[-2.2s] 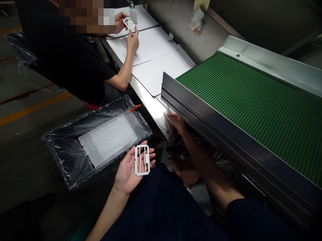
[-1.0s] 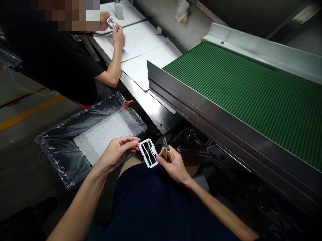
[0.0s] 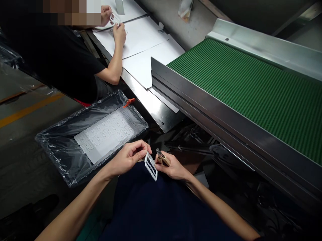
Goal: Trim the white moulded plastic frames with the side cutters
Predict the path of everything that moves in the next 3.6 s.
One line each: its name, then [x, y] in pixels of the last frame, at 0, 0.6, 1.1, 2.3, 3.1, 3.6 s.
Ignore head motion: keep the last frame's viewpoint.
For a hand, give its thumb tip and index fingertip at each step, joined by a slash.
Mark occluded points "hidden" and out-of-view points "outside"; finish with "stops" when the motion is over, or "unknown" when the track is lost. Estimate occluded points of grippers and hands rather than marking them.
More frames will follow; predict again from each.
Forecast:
side cutters with beige handles: [162, 157] [170, 164] [172, 164] [178, 160] [177, 164] [176, 166]
white moulded plastic frame: [151, 167] [153, 179] stops
left hand: [150, 150]/[150, 155] [154, 159]/[153, 166] [157, 159]/[157, 165] [162, 160]/[160, 164] [157, 152]/[171, 161] [159, 155]/[172, 163]
right hand: [156, 167]/[157, 164] [181, 171]/[171, 157] [184, 170]/[179, 160] [188, 165]/[193, 169] [187, 169]/[185, 163] [186, 170]/[186, 167]

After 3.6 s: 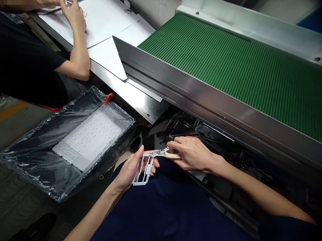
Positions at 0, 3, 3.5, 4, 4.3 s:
side cutters with beige handles: [165, 153] hidden hidden [242, 157] [188, 143]
white moulded plastic frame: [143, 169] [153, 162] [153, 157] stops
white moulded plastic frame: hidden hidden hidden [226, 167] [182, 155]
left hand: [145, 147]/[160, 152] [162, 142]/[153, 148] [154, 139]/[156, 150] [154, 139]/[156, 150] [155, 143]/[156, 150]

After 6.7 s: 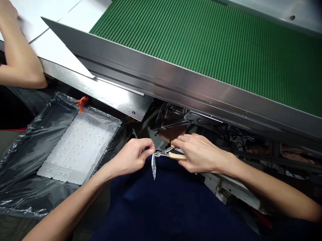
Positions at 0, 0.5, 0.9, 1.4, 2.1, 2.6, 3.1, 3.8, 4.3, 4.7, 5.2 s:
side cutters with beige handles: [169, 153] [166, 154] [166, 153] [178, 147] [172, 147] [173, 147] [177, 140] [172, 134] [159, 140] [156, 140] [156, 139]
white moulded plastic frame: hidden hidden hidden hidden [145, 163] [144, 163] [143, 163] [142, 158] [139, 159] [135, 160] [137, 158]
white moulded plastic frame: [154, 166] [153, 169] [152, 169] [153, 159] [149, 157] [149, 156] [148, 155] [149, 146] [146, 145] [143, 147] [146, 149]
left hand: [152, 150]/[152, 156] [152, 152]/[151, 158] [154, 151]/[151, 156] [156, 150]/[159, 143] [150, 140]/[161, 142] [150, 140]/[161, 142] [148, 139]/[159, 140] [143, 134]/[153, 131] [139, 133]/[149, 130] [135, 134]/[145, 132] [147, 133]/[145, 134]
right hand: [180, 156]/[178, 152] [183, 156]/[180, 153] [178, 155]/[180, 156] [184, 151]/[186, 152] [178, 152]/[174, 144] [178, 151]/[176, 146] [177, 145]/[180, 148] [166, 141]/[168, 141] [153, 148]/[156, 147] [150, 149]/[153, 149] [147, 148]/[150, 149]

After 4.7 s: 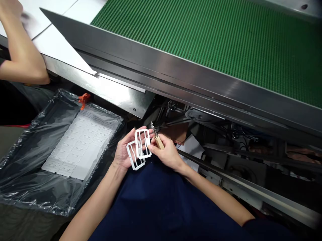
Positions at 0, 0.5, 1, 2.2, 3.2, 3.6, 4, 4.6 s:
side cutters with beige handles: [156, 137] [156, 135] [164, 131] [170, 128] [165, 128] [164, 128] [166, 128] [168, 127]
white moulded plastic frame: [135, 156] [137, 154] [135, 151] [137, 149] [148, 154] [146, 154] [146, 154] [133, 154]
white moulded plastic frame: [143, 143] [146, 145] [156, 142] [156, 135] [151, 135] [151, 135] [152, 135] [146, 129]
left hand: [135, 130]/[146, 128] [148, 130]/[145, 130] [139, 131]/[142, 131] [149, 139]/[149, 141] [151, 148]/[154, 149] [150, 148]/[155, 148] [151, 146]/[154, 146] [147, 143]/[142, 137]
right hand: [150, 146]/[153, 145] [147, 144]/[150, 145] [163, 138]/[156, 141] [162, 135]/[158, 134] [158, 135]/[157, 136] [157, 136]/[157, 137] [159, 135]/[157, 135] [156, 138]/[160, 136]

